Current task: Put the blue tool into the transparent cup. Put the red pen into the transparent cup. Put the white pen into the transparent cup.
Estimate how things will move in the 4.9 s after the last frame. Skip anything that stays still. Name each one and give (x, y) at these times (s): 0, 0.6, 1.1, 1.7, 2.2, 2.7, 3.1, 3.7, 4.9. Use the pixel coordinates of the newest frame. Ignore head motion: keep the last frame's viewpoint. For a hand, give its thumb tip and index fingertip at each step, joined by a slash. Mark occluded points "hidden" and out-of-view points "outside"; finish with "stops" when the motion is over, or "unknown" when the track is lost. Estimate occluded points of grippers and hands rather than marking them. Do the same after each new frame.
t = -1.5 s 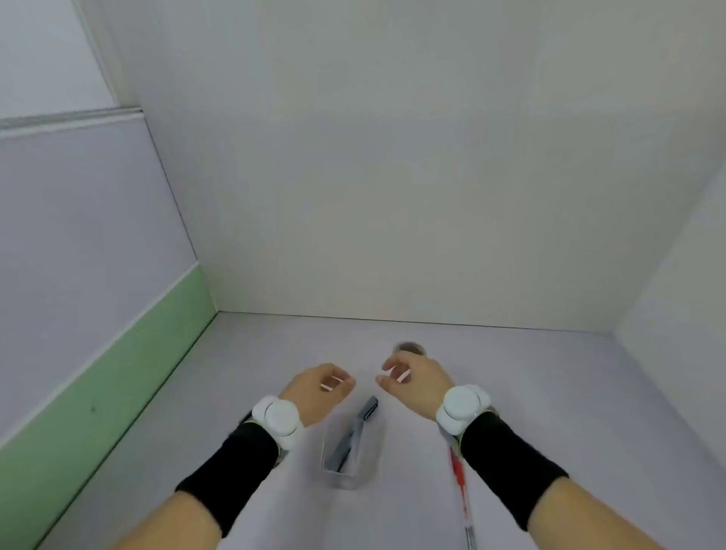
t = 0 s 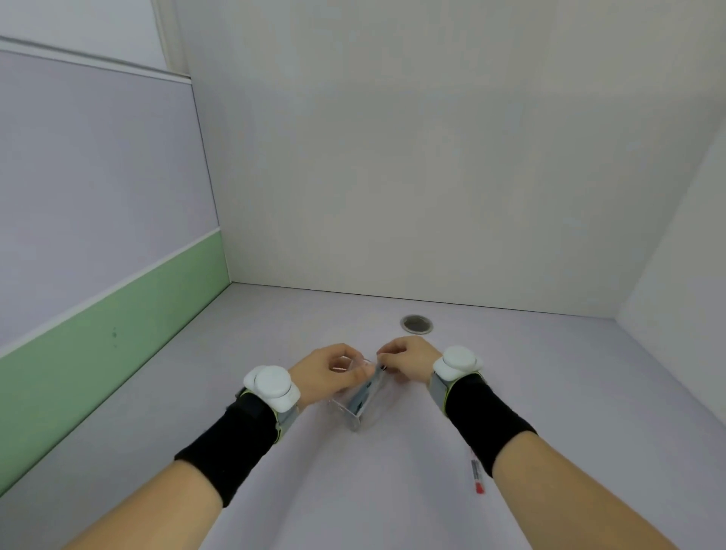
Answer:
transparent cup: (360, 394) (382, 397) (384, 395) (383, 391) (384, 390) stops
blue pen-shaped tool: (368, 389) (383, 377) (399, 380) stops
red pen: (475, 471) (475, 471) (475, 471) (468, 440) (453, 387) (412, 328) (389, 357) (373, 375) (373, 375)
white pen: hidden hidden hidden hidden (496, 395) hidden hidden hidden (517, 418)
left hand: (374, 367)/(365, 370) (385, 390)/(363, 380) (386, 396)/(365, 386) (382, 399)/(364, 374) (385, 398)/(370, 342) (387, 400)/(375, 347) (386, 399)/(376, 354) (387, 398)/(378, 353) (387, 400)/(377, 362)
right hand: (381, 358)/(379, 357) (402, 334)/(390, 322) (441, 362)/(440, 360) (449, 407)/(460, 393) (435, 349)/(437, 340) (404, 289)/(409, 274) (373, 322)/(375, 306) (418, 311)/(414, 315) (502, 392)/(509, 381)

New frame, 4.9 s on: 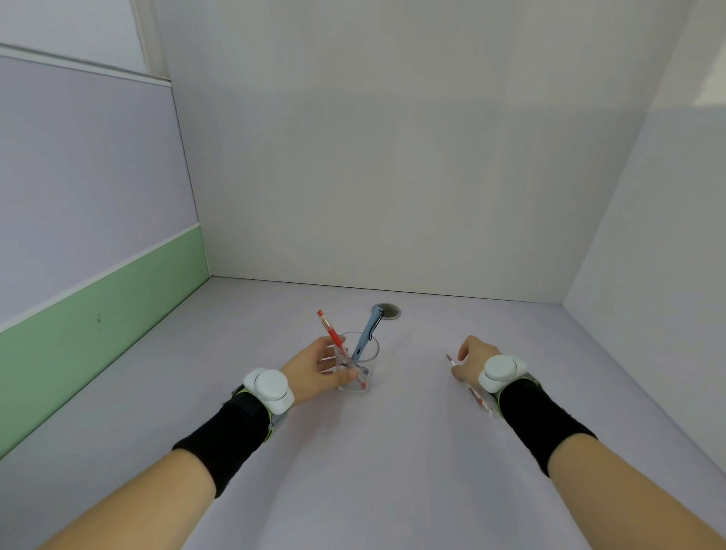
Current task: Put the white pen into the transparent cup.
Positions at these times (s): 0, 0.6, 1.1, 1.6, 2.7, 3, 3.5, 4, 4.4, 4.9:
transparent cup: (357, 363) (357, 364) (359, 364) (359, 363) (355, 363) (356, 362) (357, 361) (353, 331) (350, 307) (346, 298)
blue pen-shaped tool: (363, 344) (363, 344) (363, 344) (363, 344) (367, 343) (368, 342) (369, 341) (364, 311) (361, 289) (355, 282)
red pen: (341, 348) (341, 348) (341, 348) (341, 348) (341, 348) (341, 348) (340, 348) (335, 314) (336, 288) (331, 281)
white pen: (470, 387) (433, 351) (380, 314) (358, 335) (355, 349) (355, 349) (357, 348) (352, 317) (351, 292) (345, 285)
left hand: (355, 373)/(347, 342) (352, 370)/(344, 341) (350, 361)/(344, 336) (351, 365)/(343, 337) (347, 370)/(340, 341) (345, 371)/(340, 342) (343, 376)/(344, 349) (343, 341)/(343, 316) (340, 312)/(339, 295) (336, 304)/(335, 289)
right hand: (458, 366)/(464, 357) (420, 332)/(415, 328) (386, 294)/(388, 291) (366, 317)/(363, 313) (372, 333)/(384, 311) (364, 360)/(375, 331) (359, 382)/(366, 352) (356, 347)/(361, 321) (354, 320)/(358, 296) (349, 307)/(355, 287)

